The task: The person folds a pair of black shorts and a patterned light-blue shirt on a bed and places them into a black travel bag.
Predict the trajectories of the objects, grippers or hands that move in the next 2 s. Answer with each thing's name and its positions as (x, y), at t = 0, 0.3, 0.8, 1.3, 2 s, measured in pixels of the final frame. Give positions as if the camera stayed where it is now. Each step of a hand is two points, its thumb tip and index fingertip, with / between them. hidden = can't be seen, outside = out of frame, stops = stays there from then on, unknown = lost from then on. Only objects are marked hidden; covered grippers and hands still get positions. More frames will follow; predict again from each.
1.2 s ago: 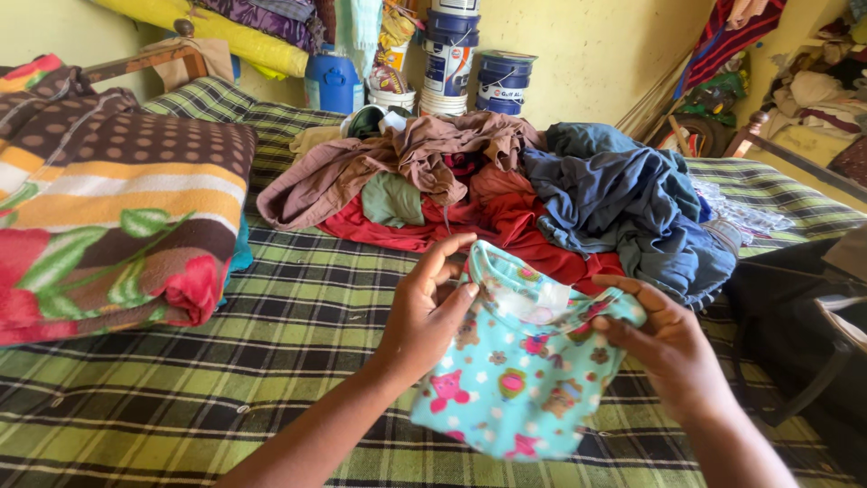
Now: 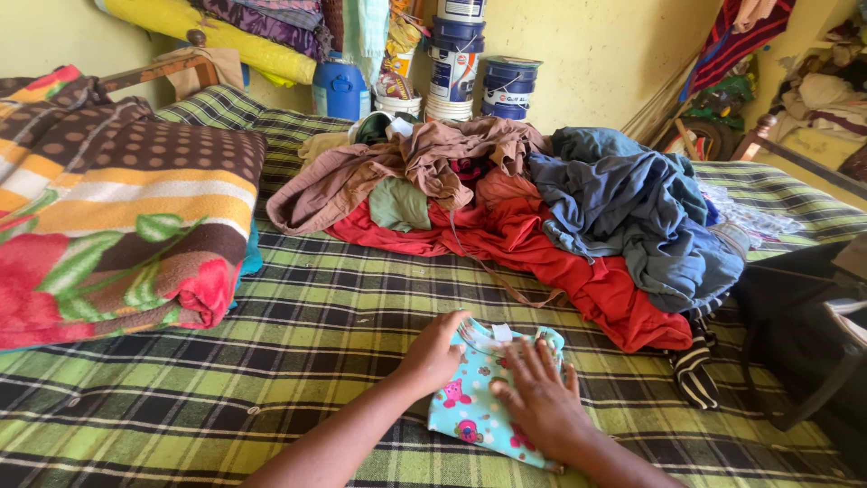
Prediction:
left hand: (459, 347)/(465, 314) (455, 324)/(456, 300) (475, 309)/(476, 300) stops
right hand: (497, 385)/(511, 342) (569, 348)/(580, 316) (573, 342)/(565, 327) (562, 339)/(568, 330) (562, 337)/(560, 322)

